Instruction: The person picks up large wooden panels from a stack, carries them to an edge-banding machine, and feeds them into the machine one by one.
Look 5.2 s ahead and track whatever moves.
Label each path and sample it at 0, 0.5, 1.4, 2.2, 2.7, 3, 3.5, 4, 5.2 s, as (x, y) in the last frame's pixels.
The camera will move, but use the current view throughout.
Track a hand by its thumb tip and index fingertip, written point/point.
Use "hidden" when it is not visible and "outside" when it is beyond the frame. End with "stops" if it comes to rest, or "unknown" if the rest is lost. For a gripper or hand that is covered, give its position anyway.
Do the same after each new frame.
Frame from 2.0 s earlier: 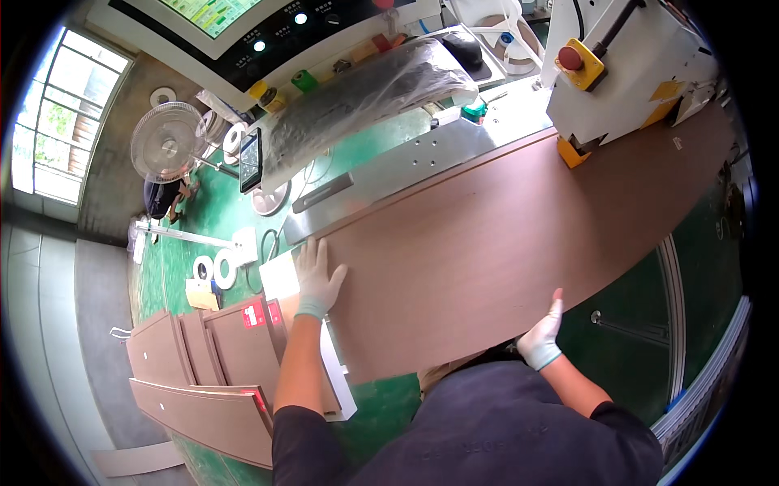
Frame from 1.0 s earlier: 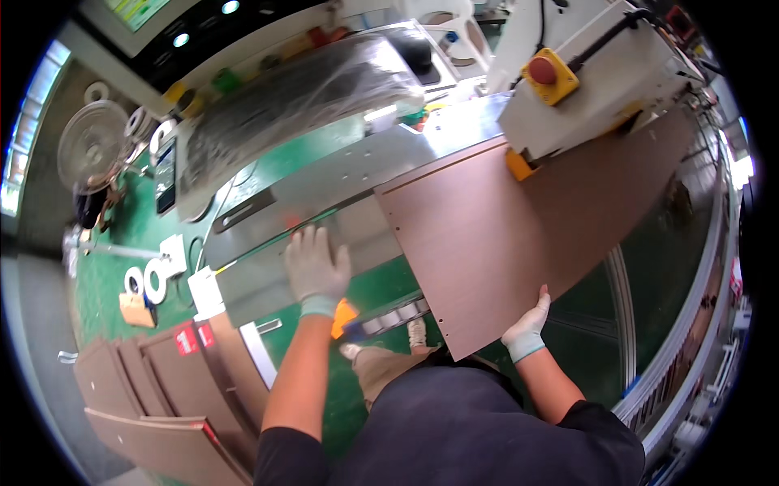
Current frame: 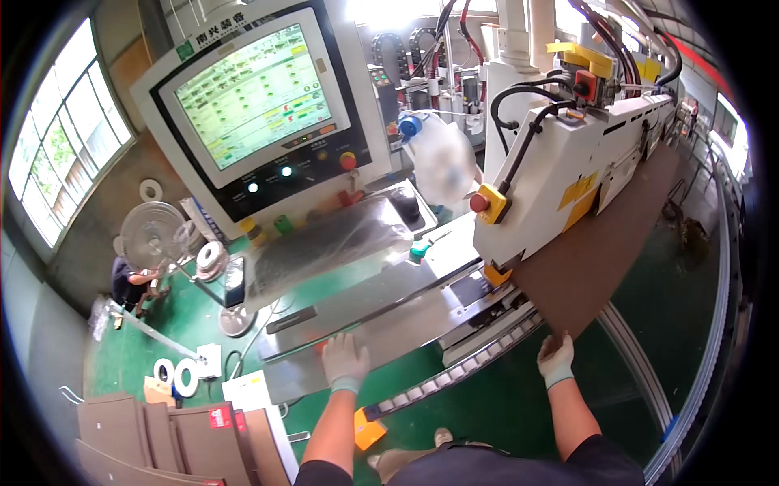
long narrow brown panel with white sticker: (128, 471) (128, 471) outside hidden outside outside outside outside (234, 446)
left hand: (360, 352)/(344, 338) (297, 462)/(287, 453) outside outside outside outside outside outside (229, 472)/(242, 461)
right hand: (559, 333)/(549, 333) (441, 434)/(437, 439) (295, 468)/(293, 462) outside outside (335, 468)/(333, 465) (548, 320)/(538, 325) (542, 338)/(528, 341) (494, 373)/(506, 358)

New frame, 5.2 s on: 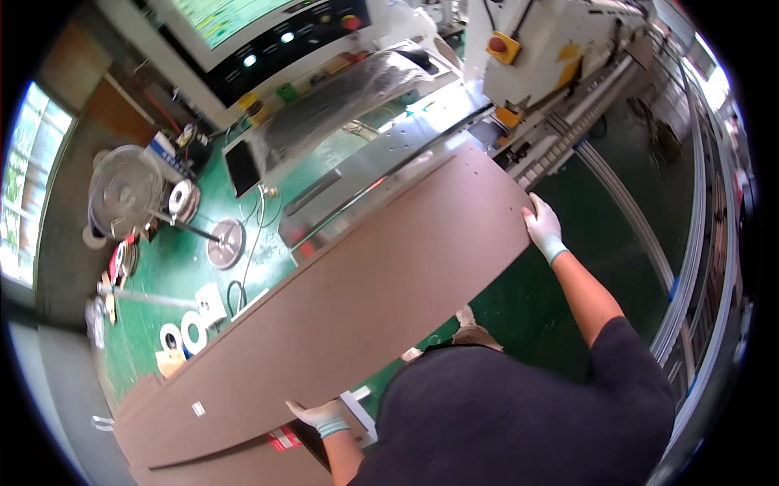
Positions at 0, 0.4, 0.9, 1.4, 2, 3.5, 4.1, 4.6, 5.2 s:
long narrow brown panel with white sticker: (323, 322) (336, 290) (348, 267) (369, 247) (357, 265) (464, 189) (415, 225) (482, 172) (512, 141)
left hand: (284, 400)/(293, 380) (281, 387)/(293, 370) (285, 376)/(297, 362) (321, 355)/(330, 333) (410, 298)/(426, 292) (402, 320)/(368, 293) (392, 330)/(354, 304) (427, 309)/(395, 280) (412, 297)/(388, 274)
right hand: (523, 208)/(529, 194) (517, 192)/(520, 181) (519, 188)/(527, 178) (542, 163)/(546, 155) (565, 138)/(571, 129) (528, 175)/(527, 169) (517, 185)/(521, 168) (541, 150)/(542, 142) (528, 168)/(527, 161)

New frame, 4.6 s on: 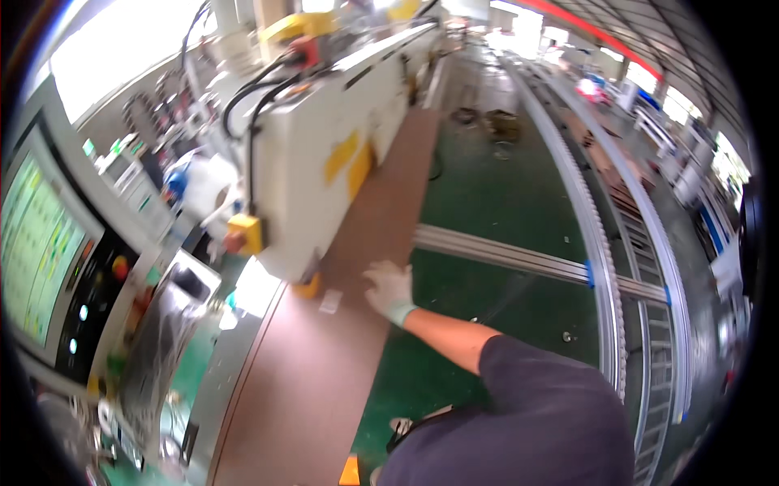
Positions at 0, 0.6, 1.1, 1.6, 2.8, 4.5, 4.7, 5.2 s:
long narrow brown panel with white sticker: (319, 358) (335, 307) (314, 370) (336, 319) (375, 255) hidden hidden hidden
left hand: outside outside outside (284, 469)/(246, 460) (256, 394)/(227, 397) unknown
right hand: (375, 289)/(373, 277) (368, 321)/(362, 315) (369, 341)/(362, 333) (391, 282)/(387, 273) (374, 331)/(372, 317) (296, 434)/(308, 427) (302, 481)/(306, 477) outside

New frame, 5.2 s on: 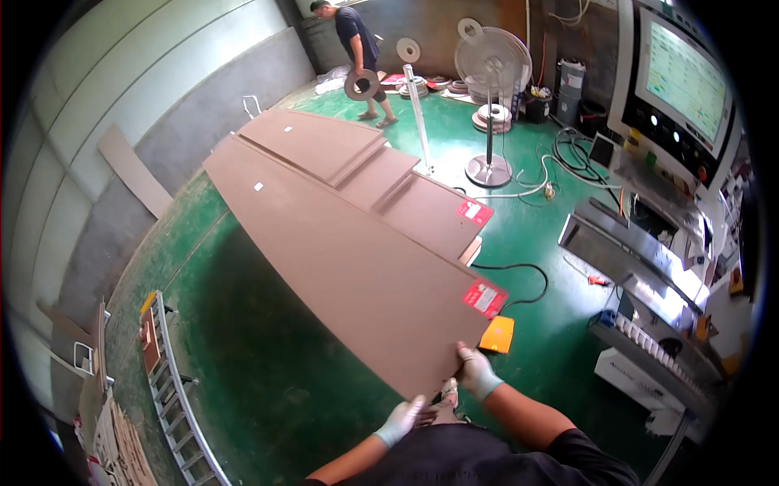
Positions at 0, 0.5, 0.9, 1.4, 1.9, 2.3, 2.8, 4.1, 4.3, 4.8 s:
long brown panel with red label: (329, 255) (366, 329) (405, 355) (439, 355) (431, 329) (444, 322) (459, 354) (524, 245) (557, 260) (541, 231)
left hand: (418, 398)/(428, 403) (372, 368)/(388, 363) (337, 367)/(365, 356) unknown
right hand: (456, 345)/(447, 343) (588, 427)/(579, 420) (632, 463)/(620, 459) (639, 466)/(632, 460) (639, 440)/(630, 436) (642, 440)/(631, 438) (629, 469)/(618, 468) (638, 376)/(648, 380) (643, 381)/(651, 398) (642, 387)/(636, 378)

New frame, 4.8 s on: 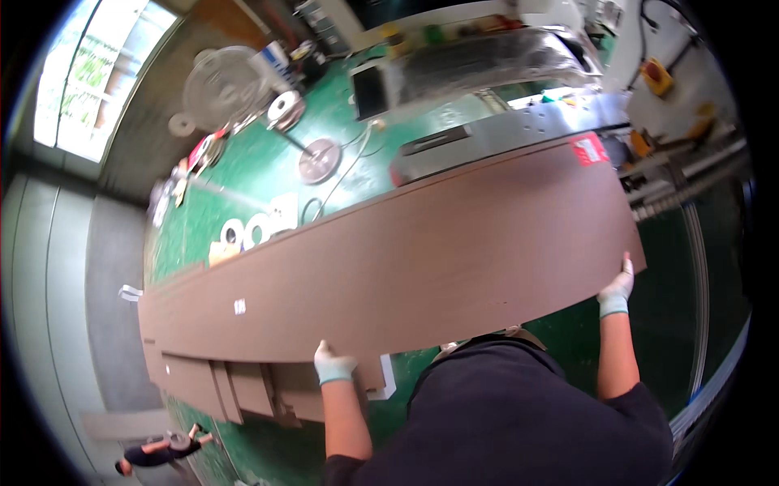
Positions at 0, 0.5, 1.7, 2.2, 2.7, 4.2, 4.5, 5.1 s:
long brown panel with red label: (377, 273) (422, 255) (523, 222) (491, 235) (530, 221) (606, 180) (607, 183) (590, 181)
left hand: (322, 338)/(333, 327) (320, 337)/(331, 324) (442, 320)/(455, 304) (380, 336)/(389, 322) (375, 341)/(388, 326) (446, 351)/(419, 293) (493, 333)/(487, 276) (370, 258)/(340, 245)
right hand: (625, 250)/(611, 242) (622, 255)/(606, 245) (686, 227)/(677, 220) (638, 245)/(617, 239) (646, 243)/(627, 239) (642, 252)/(624, 243) (667, 238)/(653, 227) (619, 264)/(602, 258)

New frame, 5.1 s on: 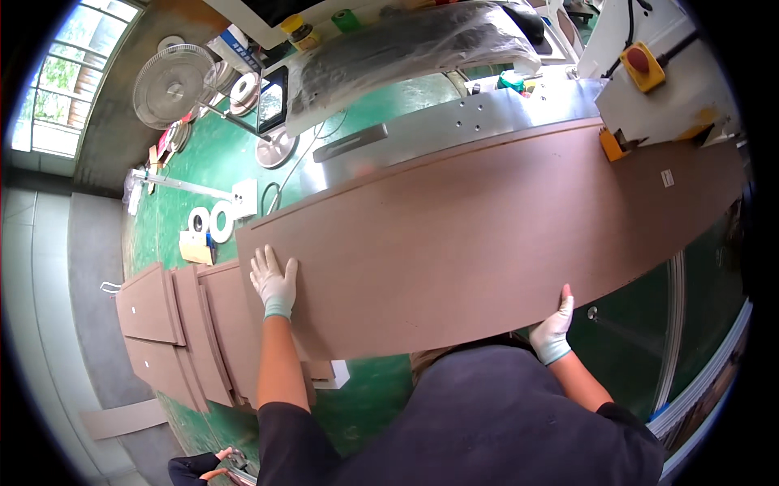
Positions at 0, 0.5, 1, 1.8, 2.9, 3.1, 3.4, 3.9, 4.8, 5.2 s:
long brown panel with red label: (499, 237) (498, 203) (590, 221) (647, 182) (700, 183) (724, 186) (732, 198) hidden hidden hidden
left hand: (295, 263)/(267, 249) (364, 247)/(327, 230) (454, 224)/(424, 190) (467, 164)/(455, 134) (483, 157)/(467, 125) (483, 154)/(469, 126) (473, 222)/(457, 197) (290, 330)/(299, 323) (201, 337)/(194, 343) (198, 336)/(193, 343)
right hand: (571, 287)/(552, 276) (633, 267)/(621, 253) (652, 252)/(639, 241) (529, 310)/(516, 302) (671, 259)/(673, 256) (656, 246)/(662, 245) (562, 233)/(569, 216) (450, 251)/(463, 251) (349, 288)/(354, 287) (199, 283)/(197, 284)

